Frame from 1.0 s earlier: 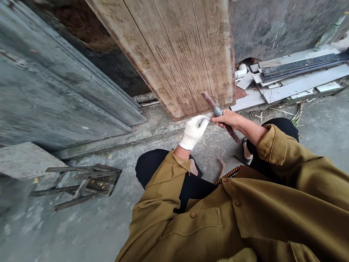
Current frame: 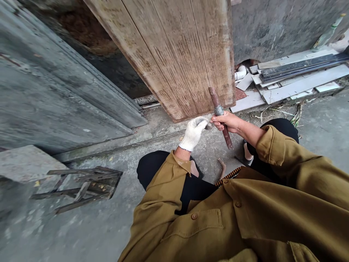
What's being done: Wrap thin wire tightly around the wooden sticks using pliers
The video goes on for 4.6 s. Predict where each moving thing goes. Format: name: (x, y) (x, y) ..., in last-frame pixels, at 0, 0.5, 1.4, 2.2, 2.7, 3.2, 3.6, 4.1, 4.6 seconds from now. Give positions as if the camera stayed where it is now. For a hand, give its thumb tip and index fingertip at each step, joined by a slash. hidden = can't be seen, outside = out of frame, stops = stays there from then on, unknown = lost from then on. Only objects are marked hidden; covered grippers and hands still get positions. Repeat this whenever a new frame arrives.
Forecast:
left hand: (209, 121)/(209, 123) (210, 125)/(212, 120) (211, 126)/(209, 132) (202, 119)/(202, 125) (202, 121)/(203, 126) (175, 114)/(176, 121) (174, 119)/(171, 117) (192, 119)/(193, 117) (200, 111)/(201, 115)
right hand: (209, 122)/(213, 122) (211, 119)/(215, 119) (212, 132)/(217, 129) (211, 124)/(214, 123) (211, 124)/(214, 123) (212, 116)/(216, 116) (211, 114)/(215, 114) (208, 115)/(213, 116) (208, 117)/(209, 117)

